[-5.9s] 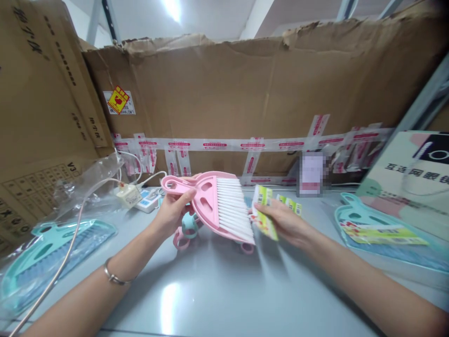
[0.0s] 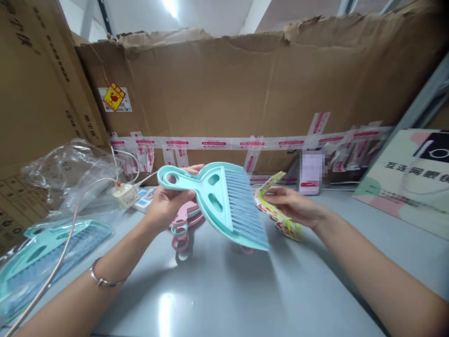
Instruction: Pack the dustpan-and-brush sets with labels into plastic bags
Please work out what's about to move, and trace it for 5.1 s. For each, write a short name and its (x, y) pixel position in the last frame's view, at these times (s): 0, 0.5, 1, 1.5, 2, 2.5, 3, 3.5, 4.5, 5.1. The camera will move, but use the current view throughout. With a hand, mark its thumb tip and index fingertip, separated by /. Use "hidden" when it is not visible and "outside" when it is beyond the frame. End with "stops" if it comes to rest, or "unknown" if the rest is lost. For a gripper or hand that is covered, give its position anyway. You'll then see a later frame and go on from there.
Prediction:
teal dustpan: (223, 201) (229, 231) (165, 178) (184, 202) (184, 197) (185, 198) (183, 196) (180, 194) (215, 215) (199, 209)
teal brush with blue bristles: (224, 198) (231, 224) (244, 182) (235, 202) (236, 199) (229, 198) (229, 197) (232, 196) (232, 196) (241, 205)
green and yellow paper label: (270, 197) (291, 211) stops
left hand: (194, 191)/(196, 175) (214, 215)/(214, 198) (167, 185)/(156, 177) (182, 227)/(181, 214) (181, 216)/(176, 218) (181, 214)/(177, 215) (199, 240)/(200, 223) (154, 199)/(154, 203) (207, 197)/(207, 192) (189, 192)/(189, 193)
right hand: (264, 201)/(260, 197) (224, 227)/(224, 216) (246, 192)/(234, 178) (241, 214)/(220, 209) (249, 218)/(226, 211) (246, 207)/(232, 208) (223, 243)/(221, 235) (229, 223)/(221, 215) (239, 197)/(229, 199) (248, 200)/(243, 202)

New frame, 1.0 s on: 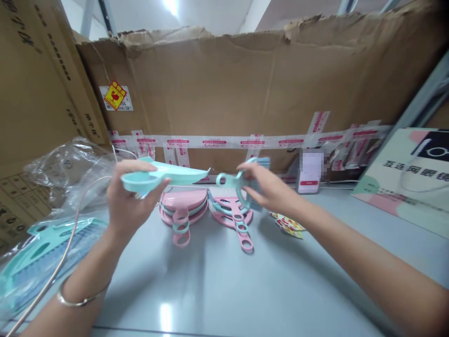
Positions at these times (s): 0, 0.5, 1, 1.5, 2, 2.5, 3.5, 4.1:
teal dustpan: (168, 175) (186, 199) (186, 195) (187, 195) (184, 194) (182, 192) (217, 213) (201, 206)
teal brush with blue bristles: (246, 180) (236, 200) (237, 197) (230, 196) (230, 195) (234, 194) (234, 194) (242, 203)
left hand: (169, 182)/(159, 175) (184, 224)/(183, 211) (183, 213)/(178, 215) (183, 211)/(179, 213) (200, 237)/(202, 221) (156, 197)/(156, 201) (208, 195)/(209, 190) (191, 190)/(190, 190)
right hand: (247, 190)/(236, 176) (242, 212)/(221, 207) (249, 216)/(227, 209) (247, 205)/(234, 205) (224, 240)/(222, 232) (231, 220)/(223, 212) (240, 194)/(231, 196) (249, 198)/(244, 200)

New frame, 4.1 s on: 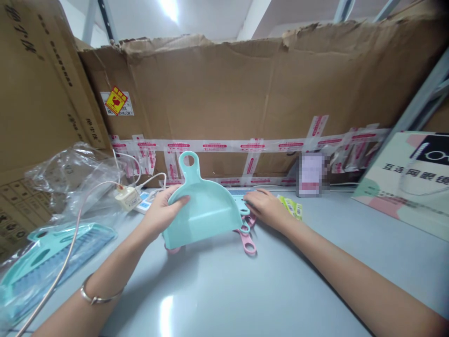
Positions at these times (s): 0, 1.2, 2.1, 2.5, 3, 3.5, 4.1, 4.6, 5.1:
teal dustpan: (202, 212) (232, 244) (230, 234) (230, 237) (228, 238) (220, 230) (218, 222) (212, 209) (208, 202)
teal brush with blue bristles: (243, 207) (229, 237) (228, 228) (230, 231) (227, 230) (220, 224) (216, 217) (210, 206) (205, 197)
green and yellow paper label: (291, 208) (291, 208) (291, 208) (291, 208) (291, 208) (291, 208) (291, 214) (241, 222) (218, 210)
left hand: (192, 195)/(191, 196) (226, 216)/(227, 209) (217, 213)/(220, 212) (220, 215)/(221, 217) (221, 215)/(222, 218) (211, 209)/(212, 210) (205, 202)/(206, 204) (202, 197)/(203, 198) (204, 200)/(196, 194)
right hand: (249, 202)/(244, 204) (235, 210)/(235, 211) (235, 212)/(227, 211) (222, 202)/(222, 205) (217, 196)/(223, 203) (290, 197)/(295, 200) (288, 215)/(303, 218) (242, 206)/(243, 207) (218, 204)/(224, 208)

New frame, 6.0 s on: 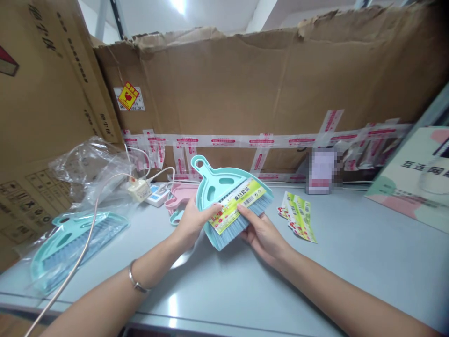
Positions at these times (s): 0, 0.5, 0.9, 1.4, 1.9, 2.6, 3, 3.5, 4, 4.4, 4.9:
teal dustpan: (228, 200) (237, 201) (252, 189) (258, 188) (240, 222) (251, 208) (254, 202) (252, 202) (250, 204) (242, 203) (234, 211)
teal brush with blue bristles: (226, 196) (234, 195) (249, 183) (255, 182) (237, 214) (249, 200) (251, 195) (250, 197) (247, 199) (240, 199) (232, 205)
green and yellow paper label: (237, 206) (246, 205) (274, 195) (291, 195) (263, 217) (278, 206) (278, 202) (271, 203) (260, 210) (250, 211) (242, 212)
clear plastic bag: (90, 168) (89, 169) (147, 170) (160, 185) (189, 183) (246, 169) (242, 177) (235, 184) (242, 188) (235, 192) (232, 200)
left hand: (225, 205)/(217, 191) (121, 163)/(102, 154) (147, 186)/(156, 187) (185, 202)/(183, 211) (179, 193)/(182, 180) (212, 207)/(230, 186) (221, 226)/(247, 219) (204, 195)/(210, 194) (213, 199)/(219, 194) (234, 220)/(215, 195) (226, 217)/(215, 197)
right hand: (236, 205)/(235, 200) (242, 204)/(243, 196) (257, 194)/(259, 189) (263, 193)/(265, 186) (253, 213)/(249, 210) (260, 208)/(256, 203) (260, 206)/(258, 202) (257, 208)/(256, 205) (254, 211)/(251, 206) (250, 212)/(246, 209) (254, 202)/(251, 202)

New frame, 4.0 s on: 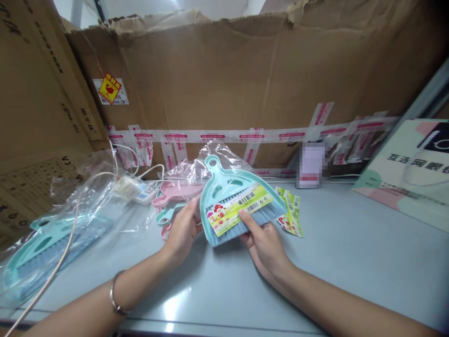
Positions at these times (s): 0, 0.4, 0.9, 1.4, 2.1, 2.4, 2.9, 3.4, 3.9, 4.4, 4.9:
teal dustpan: (237, 201) (229, 201) (221, 208) (216, 204) (215, 189) (218, 190) (223, 189) (224, 188) (223, 183) (227, 183) (227, 183)
teal brush with blue bristles: (234, 196) (227, 196) (220, 203) (214, 197) (214, 185) (217, 186) (222, 184) (223, 183) (223, 177) stops
green and yellow paper label: (240, 209) (231, 210) (222, 213) (215, 199) (215, 194) (217, 191) (221, 197) (220, 194) (216, 191) (223, 191) (224, 200)
clear plastic bag: (228, 185) (222, 189) (218, 198) (214, 196) (215, 189) (218, 190) (223, 190) (223, 192) (222, 190) (224, 186) (224, 185)
left hand: (199, 198)/(207, 192) (220, 218)/(203, 193) (212, 216)/(204, 194) (206, 206)/(203, 202) (207, 211)/(203, 199) (201, 201)/(205, 196) (194, 194)/(199, 202) (202, 203)/(201, 201) (195, 199)/(192, 203) (201, 207)/(194, 187) (198, 200)/(201, 202)
right hand: (240, 209)/(238, 203) (236, 210)/(234, 206) (241, 199)/(239, 199) (241, 208)/(237, 200) (239, 205)/(240, 205) (241, 205)/(241, 199) (239, 207)/(236, 210) (238, 206)/(235, 217) (255, 219)/(249, 181) (255, 200)/(253, 204) (249, 204)/(257, 188)

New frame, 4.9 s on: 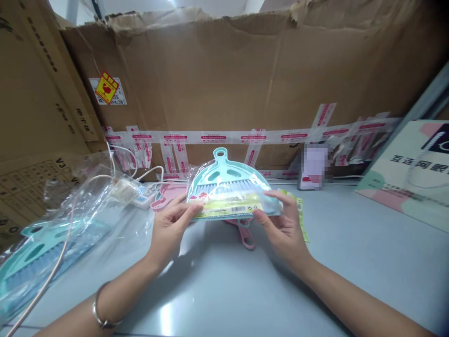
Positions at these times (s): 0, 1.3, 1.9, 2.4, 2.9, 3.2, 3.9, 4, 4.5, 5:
pink dustpan: (171, 193) (171, 193) (171, 193) (171, 193) (171, 193) (171, 193) (181, 212) (180, 204) (165, 205) (209, 240)
teal dustpan: (230, 187) (243, 195) (327, 213) (396, 228) stops
teal brush with blue bristles: (228, 183) (240, 189) (324, 209) (394, 226) stops
green and yellow paper label: (228, 205) (248, 215) (338, 228) (409, 239) stops
clear plastic bag: (229, 190) (243, 196) (330, 216) (398, 232) stops
clear plastic bag: (109, 200) (109, 200) (109, 200) (101, 200) (100, 199) (65, 181) (308, 191) (329, 190) (364, 219) outside
left hand: (201, 205)/(204, 207) (207, 213)/(207, 201) (174, 187)/(185, 185) (103, 182)/(83, 180) (92, 189)/(91, 187) (27, 174)/(7, 170) (180, 208)/(174, 194) (166, 210)/(163, 202) (142, 201)/(135, 196) (185, 177)/(196, 145)
right hand: (255, 209)/(262, 192) (276, 189)/(275, 187) unknown

